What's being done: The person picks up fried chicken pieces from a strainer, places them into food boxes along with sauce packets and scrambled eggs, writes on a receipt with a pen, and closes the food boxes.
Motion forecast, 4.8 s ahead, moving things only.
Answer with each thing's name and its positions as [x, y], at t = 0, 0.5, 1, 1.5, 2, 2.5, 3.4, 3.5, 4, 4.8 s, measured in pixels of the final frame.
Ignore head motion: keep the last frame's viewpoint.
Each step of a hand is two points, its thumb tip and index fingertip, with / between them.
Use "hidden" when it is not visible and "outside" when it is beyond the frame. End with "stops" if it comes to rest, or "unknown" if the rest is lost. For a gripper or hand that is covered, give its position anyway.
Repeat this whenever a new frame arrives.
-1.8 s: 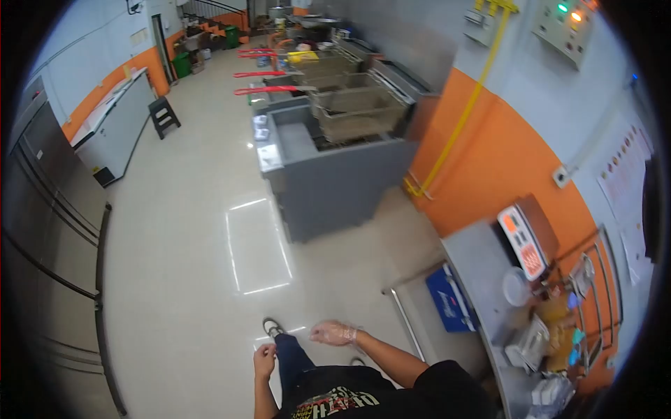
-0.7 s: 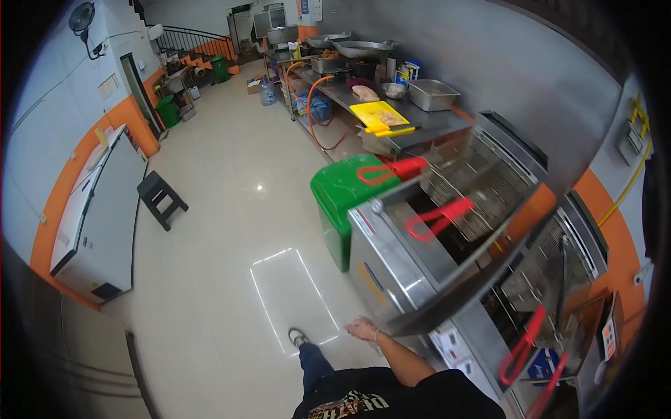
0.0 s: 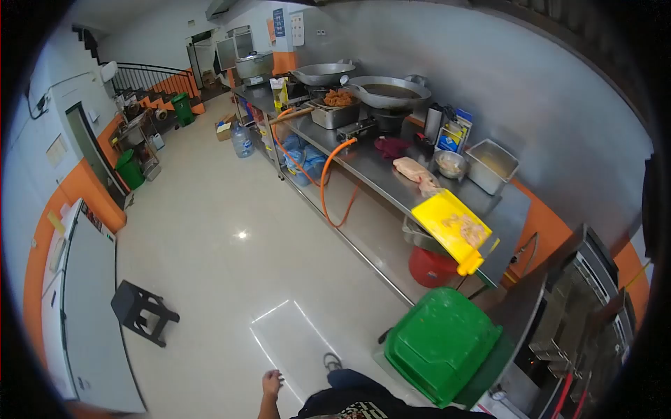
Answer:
large fried chicken piece: hidden hidden [331, 103] [331, 103] [328, 103] [335, 101] [332, 106] [332, 107] [329, 99] [312, 100]
fried chicken drumstick: hidden hidden hidden hidden [342, 101] hidden hidden hidden [337, 102] [324, 98]
left hand: [277, 370]/[278, 370] [245, 303]/[248, 306] [256, 181]/[258, 184] [263, 208]/[264, 211] [262, 184]/[262, 188] [265, 205]/[264, 207] [264, 185]/[265, 189] [269, 147]/[271, 153] [280, 108]/[286, 113] [272, 117]/[280, 121]
right hand: [394, 388]/[399, 388] [324, 187]/[325, 187] [329, 99]/[334, 98] [334, 101]/[338, 97] [325, 103]/[329, 98] [330, 98]/[334, 95] [325, 102]/[335, 100] [326, 102]/[335, 102] [324, 92]/[331, 98] [321, 92]/[315, 90]

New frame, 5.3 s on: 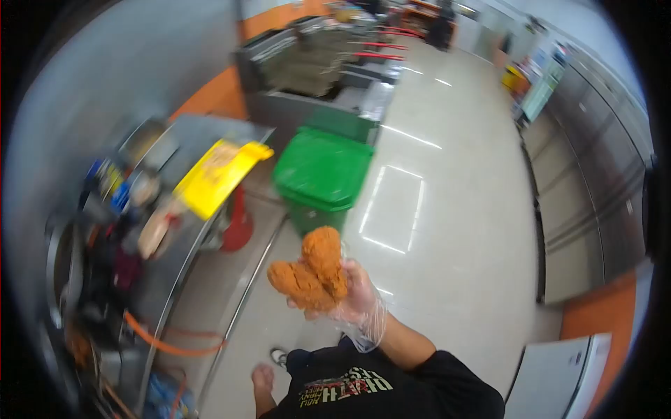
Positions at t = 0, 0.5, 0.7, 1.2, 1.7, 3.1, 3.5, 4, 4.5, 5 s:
large fried chicken piece: [298, 285] [468, 137] [492, 124] [469, 72] [456, 50] [422, 18] [419, 16] [409, 10] [395, 9] [393, 11]
fried chicken drumstick: [324, 258] [484, 134] [504, 122] [477, 71] [462, 50] [425, 17] [421, 15] [411, 9] [395, 7] [393, 10]
left hand: [260, 366]/[265, 364] [348, 262]/[345, 267] [408, 162]/[404, 165] [411, 127]/[407, 127] [418, 72]/[417, 74] [404, 40]/[403, 40] [398, 33]/[398, 34] [401, 9]/[401, 9] [396, 10]/[393, 9] [396, 10]/[393, 10]
right hand: [342, 258]/[295, 256] [491, 134]/[476, 125] [509, 122]/[498, 116] [480, 69]/[472, 67] [464, 48]/[459, 46] [426, 16]/[422, 15] [422, 13]/[419, 13] [412, 7]/[409, 8] [397, 5]/[395, 7] [394, 7]/[393, 9]

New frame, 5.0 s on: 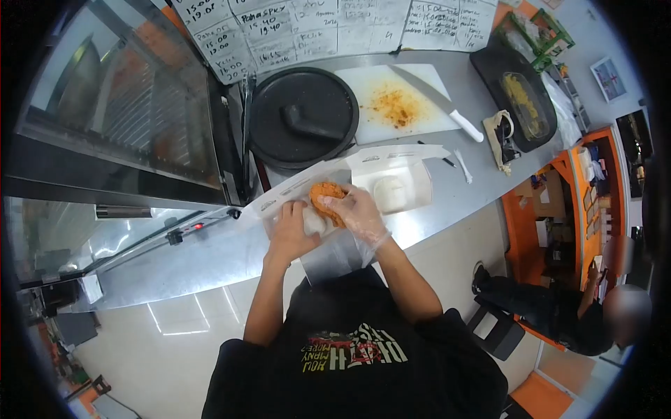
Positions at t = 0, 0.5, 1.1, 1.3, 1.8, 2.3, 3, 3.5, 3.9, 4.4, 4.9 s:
fried chicken drumstick: [330, 197] [424, 189] [412, 185] stops
red and white food box: [299, 215] [308, 213] [313, 211] [305, 216] stops
left hand: [316, 235]/[303, 205] [339, 226]/[311, 195] [327, 227]/[314, 201] [358, 273]/[353, 252] [267, 289]/[263, 284] [261, 305]/[259, 303] unknown
right hand: [324, 201]/[331, 197] [423, 188]/[427, 180] [445, 205]/[449, 196] [396, 217]/[394, 212] [249, 274]/[246, 279] [252, 276]/[246, 268] [219, 306]/[217, 300] [251, 299]/[248, 292] [259, 301]/[257, 294] [276, 297]/[274, 289] [304, 293]/[300, 287]

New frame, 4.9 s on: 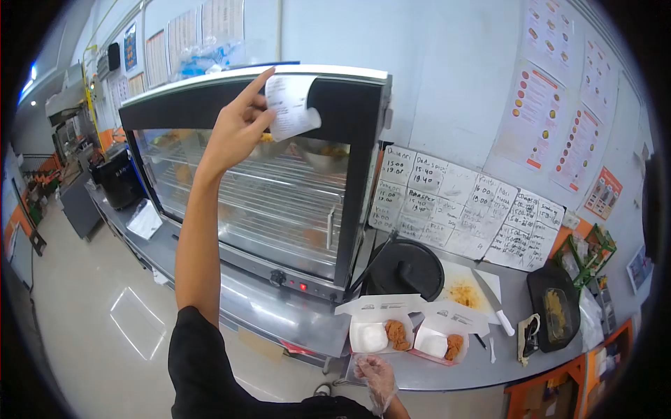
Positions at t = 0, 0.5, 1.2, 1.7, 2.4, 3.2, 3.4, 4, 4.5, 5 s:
paper receipt: [291, 105] [388, 111] stops
small bag of green sauce: hidden hidden hidden hidden [596, 256] [600, 310] [585, 339] [494, 393] [409, 340] [379, 318]
small bag of green sauce: hidden hidden hidden hidden hidden [600, 312] [586, 340] [505, 382] [453, 332] [428, 329]
left hand: [271, 113]/[272, 74] [317, 293]/[311, 274] [586, 280]/[586, 277] [594, 271]/[594, 267] [598, 256]/[595, 256] [600, 305]/[598, 306] [586, 332]/[583, 335] [481, 397]/[478, 392] [397, 337]/[393, 337] [374, 315]/[372, 312]
right hand: [361, 363]/[357, 361] [469, 394]/[463, 395] [572, 360]/[572, 357] [588, 321]/[588, 320] [591, 323]/[590, 323] [600, 314]/[598, 309] [585, 335]/[581, 338] [506, 377]/[502, 378] [459, 329]/[457, 326] [435, 326]/[435, 324]

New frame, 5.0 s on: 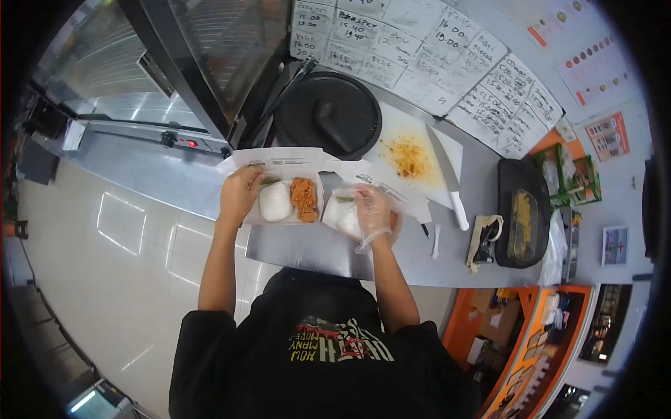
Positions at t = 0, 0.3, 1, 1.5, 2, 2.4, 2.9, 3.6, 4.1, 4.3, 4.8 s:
small bag of green sauce: [346, 198] [346, 197] [369, 207] stops
orange and green sauce sachet: hidden hidden hidden hidden hidden hidden hidden hidden [587, 221] [600, 221] [523, 319]
orange and green sauce sachet: hidden hidden hidden hidden hidden hidden hidden hidden [587, 221] [600, 221] [529, 311]
left hand: [263, 176]/[261, 171] [257, 172]/[256, 166] [322, 201]/[319, 190] [348, 192]/[352, 182] [531, 199]/[524, 197] [568, 230]/[567, 228] [569, 243]/[568, 241] [569, 244]/[568, 243] [571, 253]/[571, 249] [569, 258]/[568, 257] [533, 321]/[529, 317]
right hand: [357, 196]/[357, 192] [361, 194]/[361, 190] [430, 286]/[431, 281] [475, 287]/[474, 284] [558, 267]/[558, 263] [592, 239]/[591, 238] [577, 223]/[576, 222] [573, 223]/[572, 221] [590, 222]/[589, 222] [604, 222]/[602, 220] [536, 314]/[533, 313]

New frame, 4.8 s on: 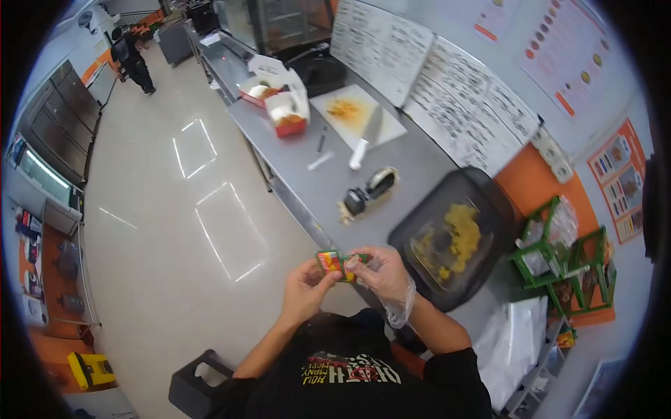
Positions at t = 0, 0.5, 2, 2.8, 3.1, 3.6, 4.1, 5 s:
orange and green sauce sachet: [329, 262] [233, 141] [264, 85] [264, 85] hidden hidden hidden hidden
orange and green sauce sachet: [350, 266] [277, 143] [290, 109] stops
black mesh food cover: [453, 238] [453, 238] [453, 238] [453, 238] [457, 244] [513, 204] [516, 169] [511, 167]
left hand: [339, 273]/[337, 259] [231, 139]/[233, 139] [210, 92]/[243, 71] [391, 225]/[391, 225] [401, 221]/[397, 234] [470, 144]/[487, 150] [498, 102]/[511, 114] [416, 265]/[424, 235]
right hand: [350, 263]/[348, 262] [285, 139]/[284, 137] [195, 126]/[234, 157] [435, 321]/[440, 326] [468, 307]/[467, 304] [449, 268]/[449, 266] [434, 257]/[450, 246] [436, 231]/[452, 226]

